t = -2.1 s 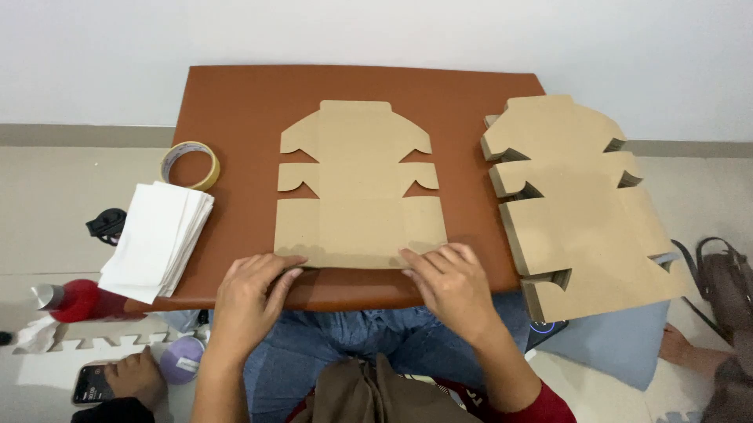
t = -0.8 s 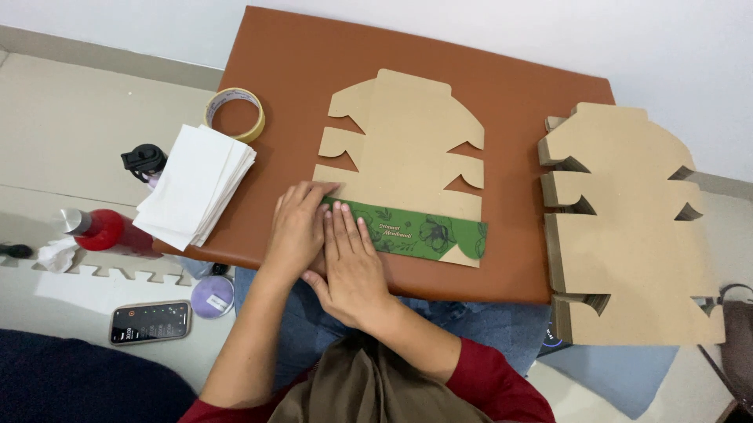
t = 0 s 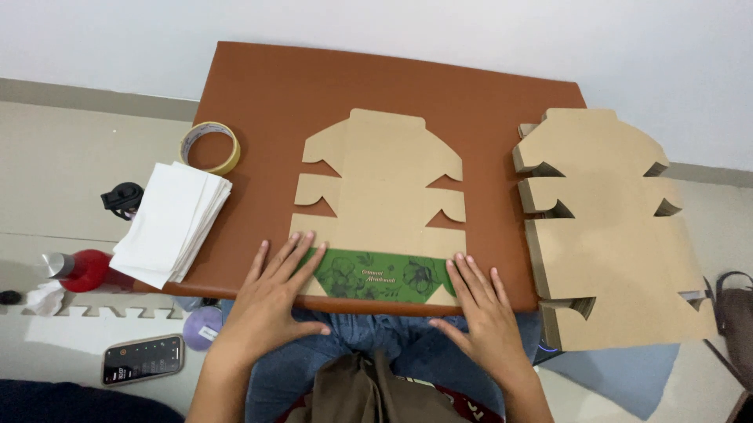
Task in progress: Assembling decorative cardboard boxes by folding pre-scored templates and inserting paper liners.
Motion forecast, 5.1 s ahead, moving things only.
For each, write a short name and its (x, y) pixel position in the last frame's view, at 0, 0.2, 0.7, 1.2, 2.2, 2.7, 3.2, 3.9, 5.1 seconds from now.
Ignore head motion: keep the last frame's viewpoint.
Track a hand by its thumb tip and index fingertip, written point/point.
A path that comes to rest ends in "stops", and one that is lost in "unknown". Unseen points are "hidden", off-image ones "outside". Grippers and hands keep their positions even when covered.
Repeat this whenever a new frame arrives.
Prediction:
green and kraft cardboard box template: (380, 220) (380, 236) (386, 213) (392, 218) (395, 201) (390, 201) (386, 202) (388, 201) (388, 196)
left hand: (327, 340)/(324, 244) (290, 311)/(315, 270) (304, 218)/(298, 205) (325, 191)/(318, 151) (354, 178)/(339, 145) (405, 232)/(391, 189) (406, 233)/(393, 191) (407, 234)/(394, 191) (326, 242)/(324, 211)
right hand: (427, 323)/(450, 264) (470, 318)/(449, 292) (470, 253)/(483, 234) (437, 279)/(424, 253) (374, 291)/(373, 256) (428, 247)/(447, 215) (420, 237)/(434, 204) (417, 204)/(433, 175) (467, 224)/(476, 176)

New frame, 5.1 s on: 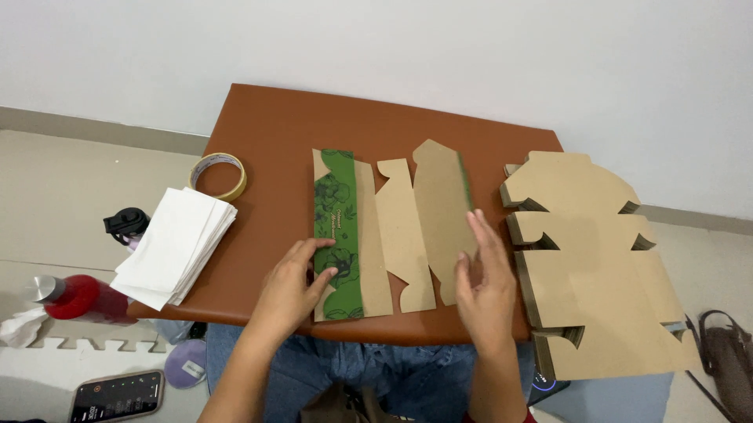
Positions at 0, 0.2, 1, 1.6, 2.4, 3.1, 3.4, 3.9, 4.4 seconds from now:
green and kraft cardboard box template: (391, 233) (364, 238) (373, 240) (362, 241) (383, 212) (385, 223) stops
left hand: (329, 275)/(329, 245) (336, 285)/(319, 224) (353, 286)/(371, 252) (350, 276)/(358, 233) (374, 280)/(371, 224) (382, 320)/(380, 299) (390, 312)/(388, 290) (390, 319)/(401, 292) (342, 327)/(297, 303)
right hand: (464, 261)/(472, 217) (387, 270)/(388, 229) (394, 219)/(404, 188) (408, 300)/(409, 259) (440, 208)/(446, 192) (470, 320)/(465, 301) (449, 326)/(452, 303) (425, 316)/(420, 288) (418, 315)/(416, 291)

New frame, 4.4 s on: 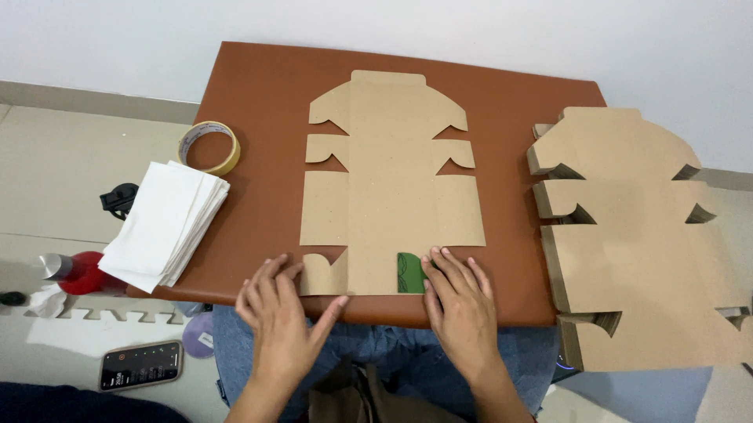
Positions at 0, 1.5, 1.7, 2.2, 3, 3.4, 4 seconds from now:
left hand: (347, 298)/(300, 274) (407, 274)/(418, 236) (408, 273)/(420, 235) (411, 273)/(423, 236) (408, 272)/(416, 230) (374, 266)/(364, 224) (367, 272)/(345, 237)

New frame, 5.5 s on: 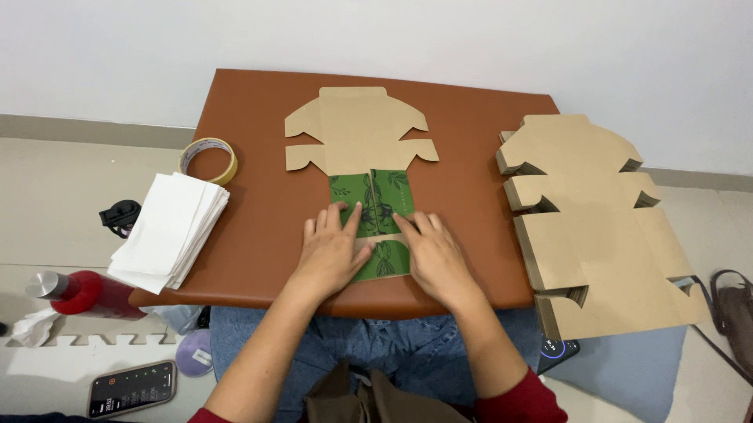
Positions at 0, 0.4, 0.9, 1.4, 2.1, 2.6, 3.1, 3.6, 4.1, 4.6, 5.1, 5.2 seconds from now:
green and kraft cardboard box template: (367, 183) (368, 185) (369, 211) (369, 220) (367, 214) (369, 214) (371, 209) (376, 213) (377, 212) (380, 215) stops
left hand: (373, 243)/(357, 208) (369, 198)/(351, 175) (359, 225)/(347, 198) (354, 234)/(339, 194) (344, 198)/(333, 172) (347, 196)/(331, 159) (353, 179)/(342, 150) (351, 143)/(335, 123) (351, 140)/(341, 112) (352, 141)/(347, 123) stops
right hand: (411, 238)/(396, 219) (386, 197)/(390, 177) (392, 226)/(396, 200) (392, 233)/(394, 208) (397, 189)/(397, 181) (399, 189)/(396, 167) (402, 177)/(394, 155) (393, 140)/(394, 129) (393, 134)/(390, 111) (387, 143)/(362, 126) (411, 147)/(388, 123) (414, 148)/(397, 117)

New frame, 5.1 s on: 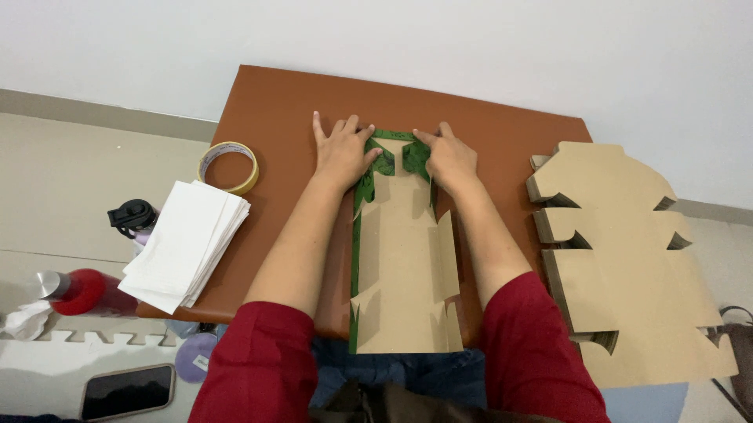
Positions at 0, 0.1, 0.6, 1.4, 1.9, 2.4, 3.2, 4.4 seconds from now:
green and kraft cardboard box template: (400, 231) (402, 230) (402, 254) (390, 223) (395, 233) (395, 231) (386, 229) (408, 216)
left hand: (375, 151)/(371, 131) (375, 151)/(371, 131) (333, 168)/(374, 138) (343, 242)/(340, 240) (344, 281)/(359, 250) (417, 283)/(417, 278) (422, 276)/(423, 277) (379, 271)/(395, 269)
right hand: (439, 162)/(416, 135) (442, 164)/(427, 129) (460, 284)/(471, 239) (480, 201)/(473, 193) (528, 271)/(521, 241) (505, 318)/(498, 311) (475, 299)/(469, 297) (509, 284)/(512, 282)

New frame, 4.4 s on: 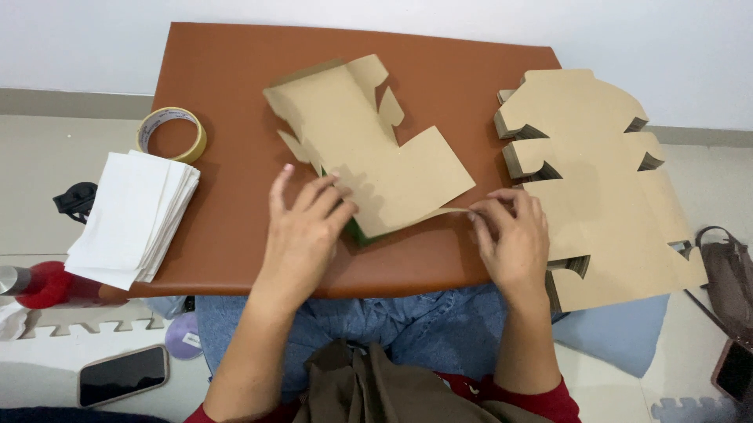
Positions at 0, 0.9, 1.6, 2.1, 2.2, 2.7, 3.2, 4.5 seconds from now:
green and kraft cardboard box template: (362, 159) (343, 174) (366, 176) (367, 174) (367, 173) (369, 169) (369, 173) (354, 171)
left hand: (337, 214)/(353, 210) (334, 283)/(338, 275) (325, 243)/(325, 237) (346, 236)/(350, 214) (345, 233)/(346, 216) (342, 230)/(342, 225) (343, 231)/(340, 232) (307, 258)/(334, 225)
right hand: (472, 217)/(475, 215) (394, 230)/(386, 220) (378, 228)/(375, 227) (379, 225)/(375, 229) (378, 224)/(367, 223) (438, 214)/(437, 191) (415, 212)/(409, 211) (402, 211)/(388, 211)

